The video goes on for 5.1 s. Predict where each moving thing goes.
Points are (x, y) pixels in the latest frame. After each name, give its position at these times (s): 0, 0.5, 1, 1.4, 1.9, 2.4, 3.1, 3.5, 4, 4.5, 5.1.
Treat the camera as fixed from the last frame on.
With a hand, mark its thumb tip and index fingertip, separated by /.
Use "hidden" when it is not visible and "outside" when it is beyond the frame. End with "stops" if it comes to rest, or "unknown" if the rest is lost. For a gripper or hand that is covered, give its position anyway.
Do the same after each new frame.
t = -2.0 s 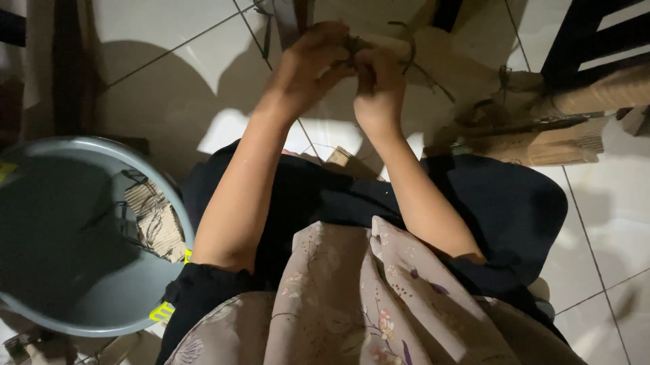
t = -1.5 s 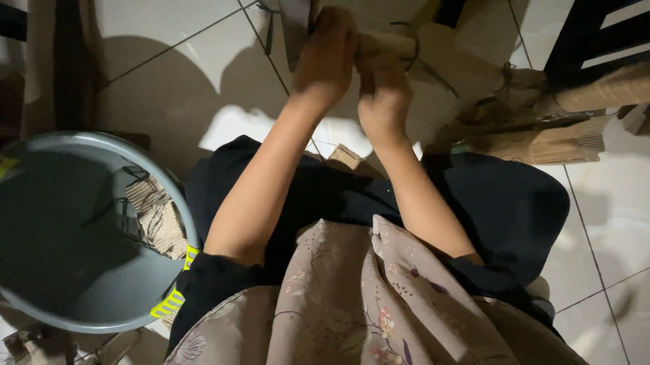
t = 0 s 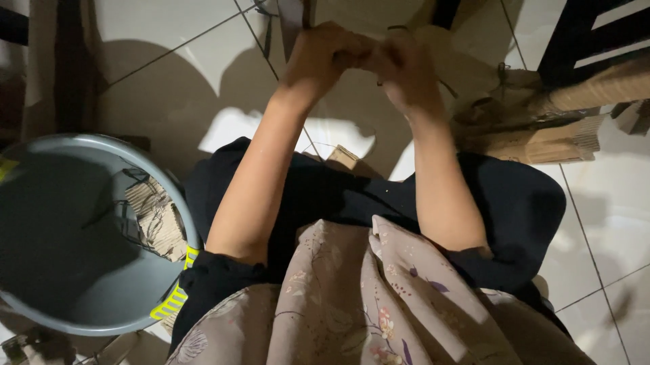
plain brown cardboard sheet: hidden hidden hidden hidden hidden hidden hidden hidden hidden (482, 139) (419, 134)
short black raffia string: (366, 53) (367, 47) (357, 33) (354, 32) (351, 40) (349, 44) (354, 56) (348, 58) hidden hidden hidden
left hand: (351, 55)/(360, 59) (344, 42)/(354, 46) (345, 37)/(349, 42) (347, 47)/(352, 34) (338, 53)/(336, 19) (341, 46)/(346, 47) (350, 62)/(347, 53) (335, 140)/(338, 122) (368, 175)/(375, 163) (427, 139)/(427, 123) (413, 119)/(413, 115)
right hand: (365, 51)/(386, 75) (380, 75)/(372, 70) (362, 47)/(349, 57) (357, 54)/(347, 46) (360, 55)/(358, 72) (355, 53)/(348, 53) (379, 106)/(376, 103) (349, 161)/(357, 162) (402, 176)/(402, 167) (421, 181)/(420, 178) (400, 156)/(440, 124)

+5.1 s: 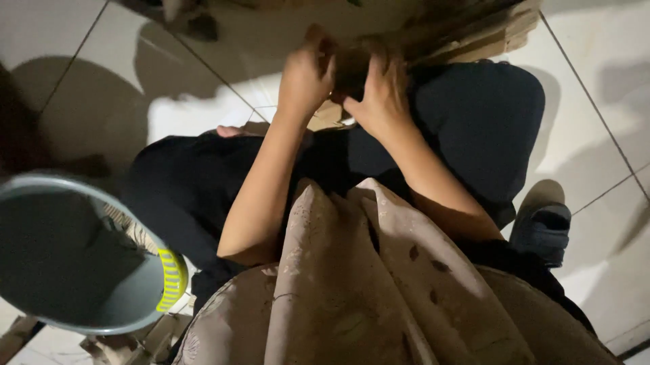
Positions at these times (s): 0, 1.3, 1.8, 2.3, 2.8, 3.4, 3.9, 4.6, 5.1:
plain brown cardboard sheet: (355, 63) (119, 37) outside outside (263, 17) (273, 43) (268, 40) (260, 28) (277, 20)
left hand: (330, 49)/(329, 45) (30, 98)/(61, 87) outside (118, 15)/(159, 18) (198, 75)/(220, 59) (201, 88)/(219, 64) (229, 77)/(221, 33) (260, 89)/(207, 26) (261, 86)/(216, 29)
right hand: (340, 96)/(367, 45) (143, 82)/(145, 68) (147, 1)/outside (218, 17)/(215, 19) (295, 64)/(308, 40) (263, 96)/(285, 60) (248, 99)/(276, 85) (261, 96)/(291, 59) (291, 79)/(299, 54)

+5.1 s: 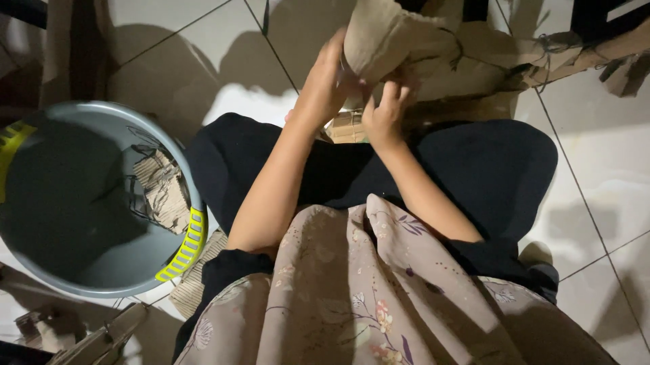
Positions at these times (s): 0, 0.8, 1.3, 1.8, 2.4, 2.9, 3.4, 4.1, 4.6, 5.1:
gray plastic basin with yellow handles: (99, 200) (99, 200) (99, 200) (99, 200) (99, 200) (127, 223) (111, 226) (101, 218) stops
plain brown cardboard sheet: (388, 39) (391, 38) (373, 42) stops
black raffia string: hidden hidden hidden hidden hidden hidden hidden hidden (112, 173) (143, 113)
tangled bunch of black strings: hidden hidden hidden hidden (90, 225) (90, 225) (183, 188) (192, 200) (87, 192) (121, 141)
left hand: (359, 81)/(351, 27) (367, 87)/(346, 10) (364, 86)/(337, 22) (289, 165)/(276, 141) (188, 243)/(187, 235) (220, 246)/(216, 251) (196, 237)/(195, 238) (165, 183)/(164, 173) (109, 186)/(97, 189) (79, 143)/(86, 140)
right hand: (369, 91)/(387, 71) (374, 84)/(398, 65) (376, 95)/(402, 73) (278, 142)/(276, 143) (200, 209)/(180, 206) (183, 208)/(171, 202) (224, 162)/(228, 165) (219, 176)/(225, 175) (127, 171)/(112, 161) (167, 129)/(176, 133)

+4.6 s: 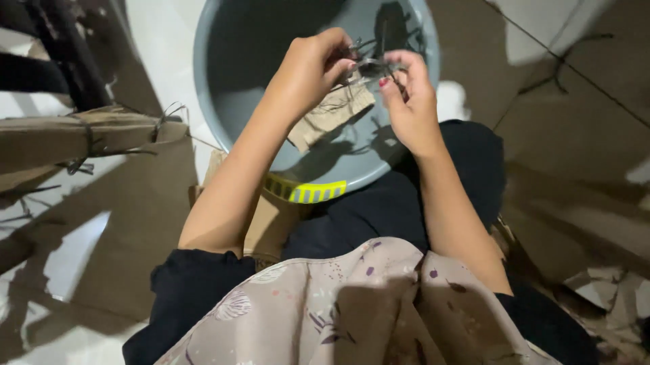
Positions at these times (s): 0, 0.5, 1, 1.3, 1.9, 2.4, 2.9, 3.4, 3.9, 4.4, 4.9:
plain brown cardboard sheet: outside outside outside outside outside outside outside outside outside outside (632, 247)
black raffia string: (374, 65) (560, 146) (578, 191) (514, 193) (559, 221) (578, 254) (603, 289) (606, 287) (621, 319) (641, 322) outside
tangled bunch of black strings: (366, 69) (550, 159) (573, 199) (486, 182) (481, 208) stops
left hand: (352, 66)/(346, 57) (572, 149)/(577, 154) (610, 167)/(629, 153) (563, 142)/(584, 111) (591, 215)/(613, 199) (565, 217)/(600, 229) (584, 269)/(577, 283) (597, 242)/(574, 246) (581, 222)/(572, 221) (594, 217)/(584, 216) outside
right hand: (385, 80)/(389, 61) (487, 126)/(493, 140) (571, 190)/(559, 192) (486, 182)/(490, 170) (544, 221)/(574, 218) (594, 280)/(584, 278) (617, 302)/(612, 307) (621, 322)/(622, 323) (632, 361)/(635, 362) outside outside

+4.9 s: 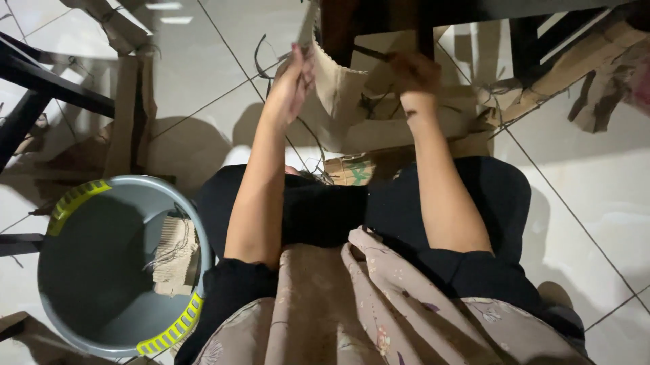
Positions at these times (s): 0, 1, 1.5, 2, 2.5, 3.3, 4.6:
plain brown cardboard sheet: (338, 96) (340, 78) (323, 64) stops
black raffia string: (374, 54) (305, 89) (348, 80) (354, 86) (337, 85) (338, 80) (323, 77)
left hand: (294, 49)/(310, 45) (317, 81)/(320, 78) (339, 79)/(336, 76) (347, 80)/(342, 75) (338, 86)/(345, 80) (325, 86)/(317, 72) (305, 70)/(325, 84)
right hand: (395, 58)/(388, 57) (346, 79)/(385, 74) (355, 70)/(365, 71) (343, 108)/(327, 106) (343, 90)/(338, 81) (358, 80)/(353, 83) (334, 93)/(342, 103)

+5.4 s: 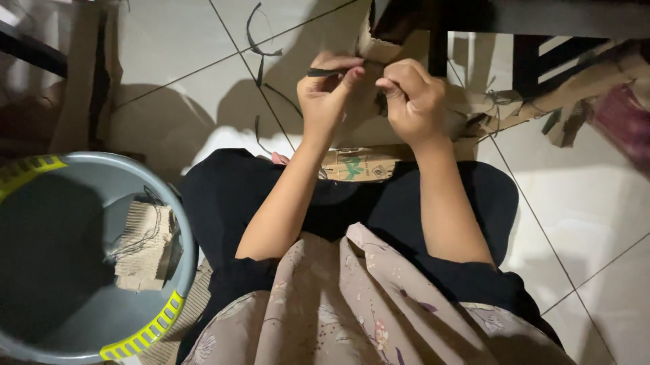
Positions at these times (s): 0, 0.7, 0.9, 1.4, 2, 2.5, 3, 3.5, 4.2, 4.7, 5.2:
black raffia string: hidden hidden hidden hidden hidden hidden hidden (310, 154) (302, 148) (318, 136) (341, 116)
left hand: (359, 71)/(360, 64) (366, 92)/(371, 66) (370, 75)/(369, 68) (368, 62)/(363, 55) (368, 71)/(346, 48) (370, 76)/(352, 47) (338, 71)/(339, 63) (275, 141)/(288, 134) (278, 144)/(296, 134) (319, 123)/(310, 138) (349, 113)/(351, 114)
right hand: (382, 79)/(386, 84) (346, 86)/(357, 77) (366, 74)/(373, 65) (384, 74)/(379, 74) (386, 68)/(379, 65) (379, 77)/(372, 73) (396, 69)/(403, 67) (338, 164)/(332, 160) (303, 144)/(309, 144) (329, 144)/(326, 143) (379, 126)/(375, 119)

